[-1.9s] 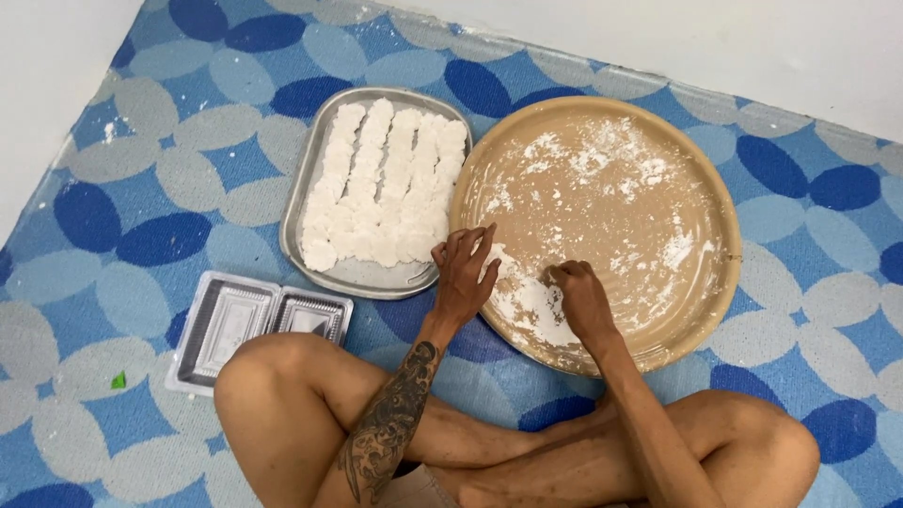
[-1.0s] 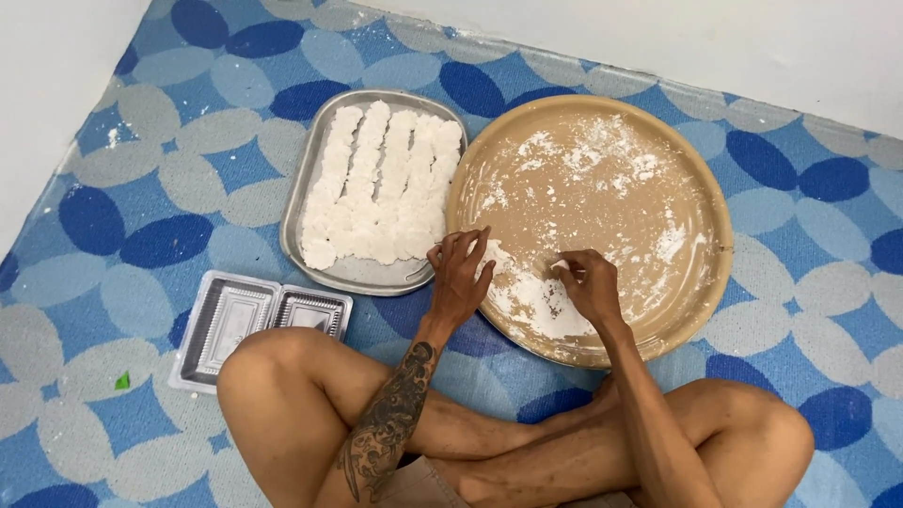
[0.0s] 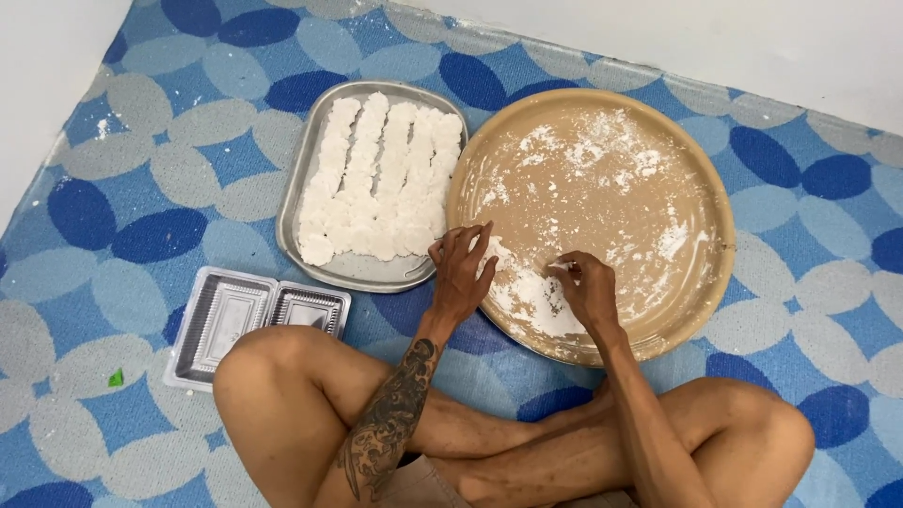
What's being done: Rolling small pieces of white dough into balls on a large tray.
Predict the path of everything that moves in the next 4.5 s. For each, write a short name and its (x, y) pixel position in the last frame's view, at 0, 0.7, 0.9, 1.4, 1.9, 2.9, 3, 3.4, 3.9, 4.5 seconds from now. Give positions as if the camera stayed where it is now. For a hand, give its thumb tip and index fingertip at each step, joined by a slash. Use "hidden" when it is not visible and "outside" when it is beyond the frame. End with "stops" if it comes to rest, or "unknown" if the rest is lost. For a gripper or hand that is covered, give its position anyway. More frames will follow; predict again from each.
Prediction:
right hand: (552, 271)/(559, 261) (554, 271)/(549, 263) (548, 271)/(545, 267) (547, 272)/(554, 256) (554, 275)/(550, 270) (547, 270)/(543, 265) (546, 269)/(542, 267) (544, 273)/(542, 276) (553, 270)/(563, 258) (551, 274)/(549, 269)

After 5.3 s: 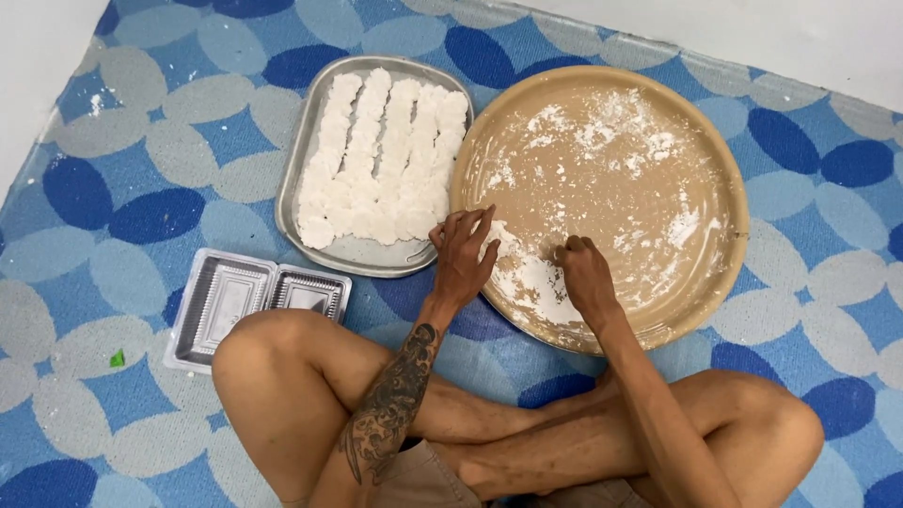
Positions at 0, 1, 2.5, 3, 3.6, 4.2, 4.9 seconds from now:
small piece of white dough: hidden hidden hidden (567, 253) (558, 265) (548, 278) (535, 277)
left hand: (496, 241)/(495, 208) (498, 236)/(498, 203) (499, 242)/(498, 209) (497, 243)/(496, 210) (499, 239)/(499, 207) (500, 244)/(501, 217) (528, 290)/(538, 277)
right hand: (557, 264)/(558, 256) (552, 250)/(547, 250) (552, 267)/(559, 262) (560, 259)/(565, 247) (550, 268)/(556, 264) (541, 285)/(544, 275) (536, 286)/(540, 289)

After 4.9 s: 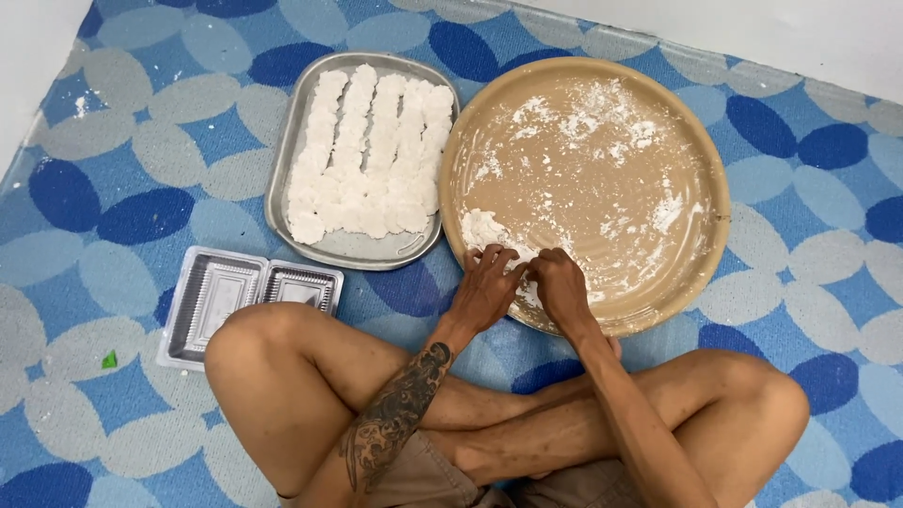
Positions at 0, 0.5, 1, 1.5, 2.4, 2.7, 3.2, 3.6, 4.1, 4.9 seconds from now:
small piece of white dough: (523, 265) (532, 271) (550, 274) (539, 282) (530, 284) (531, 281) (546, 243) (552, 248) (549, 245) (543, 240)
left hand: (516, 278)/(526, 265) (529, 287)/(521, 265) (518, 279)/(518, 256) (513, 274)/(518, 253) (513, 269)/(518, 252) (513, 266)/(518, 249) (522, 272)/(531, 250) (534, 262)/(541, 237) (540, 257)/(536, 243) (537, 263)/(534, 241)
right hand: (525, 274)/(529, 277) (528, 277)/(532, 272) (542, 277)/(542, 276) (530, 287)/(534, 281) (526, 294)/(530, 282) (526, 292)/(529, 279) (553, 254)/(546, 243) (551, 272)/(539, 249) (557, 273)/(545, 252) (553, 258)/(546, 247)

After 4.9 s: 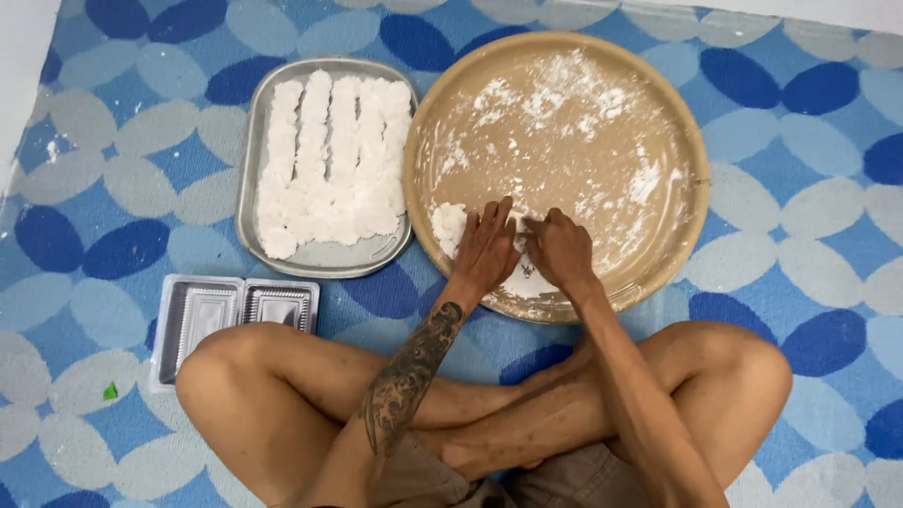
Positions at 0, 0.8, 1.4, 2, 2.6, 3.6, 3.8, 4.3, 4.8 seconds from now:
left hand: (513, 252)/(508, 230) (501, 230)/(481, 201) (504, 231)/(481, 196) (503, 226)/(478, 196) (503, 233)/(478, 206) (500, 228)/(477, 199) (506, 230)/(482, 201) (503, 214)/(488, 194) (466, 230)/(455, 215)
right hand: (532, 243)/(525, 233) (518, 232)/(529, 234) (522, 242)/(533, 237) (520, 245)/(531, 242) (521, 234)/(529, 232) (519, 241)/(527, 239) (515, 239)/(521, 236) (519, 232)/(523, 221) (562, 277)/(541, 266)

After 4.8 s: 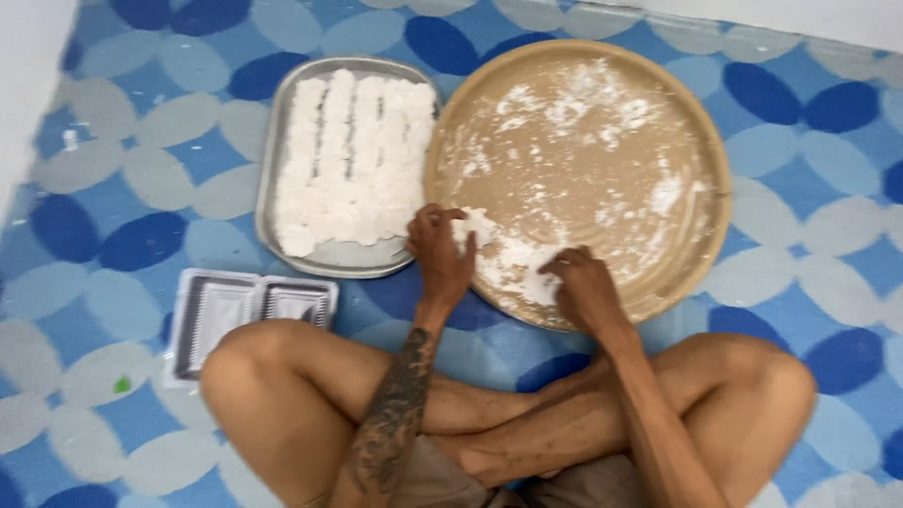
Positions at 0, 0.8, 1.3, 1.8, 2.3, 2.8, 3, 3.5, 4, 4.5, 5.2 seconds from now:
small piece of white dough: hidden hidden (527, 290) (521, 267) (512, 281) (508, 280) (508, 270) (524, 263) (525, 259) (532, 255) (536, 252)
left hand: (475, 236)/(466, 220) (477, 254)/(475, 239) (466, 268)/(469, 255) (513, 269)/(511, 265) (493, 247)/(495, 236) (497, 251)/(500, 240) (499, 253)/(500, 242) (518, 254)/(519, 259) (524, 259)/(518, 258) (529, 262)/(524, 260) (533, 263)/(524, 265)
right hand: (563, 291)/(544, 278) (547, 314)/(527, 290) (518, 303)/(526, 282) (520, 282)/(530, 267) (511, 290)/(519, 281) (500, 295)/(519, 285) (505, 292)/(516, 283) (523, 271)/(528, 269) (528, 267)/(533, 271) (541, 249)/(542, 254) (545, 247)/(545, 248)

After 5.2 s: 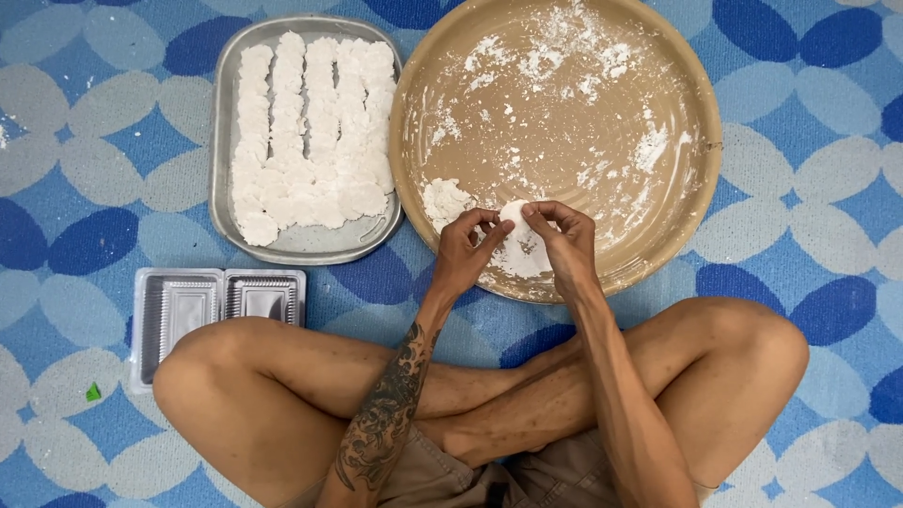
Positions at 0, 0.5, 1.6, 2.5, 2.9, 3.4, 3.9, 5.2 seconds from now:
left hand: (512, 226)/(504, 229) (509, 224)/(500, 223) (506, 220)/(500, 224) (501, 216)/(498, 215) (502, 224)/(496, 219) (506, 219)/(503, 216) (508, 219)/(503, 206) (508, 213)/(506, 205)
right hand: (524, 207)/(526, 207) (510, 220)/(515, 219) (508, 217)/(514, 220) (512, 212)/(515, 215) (510, 221)/(518, 221) (517, 212)/(520, 221) stops

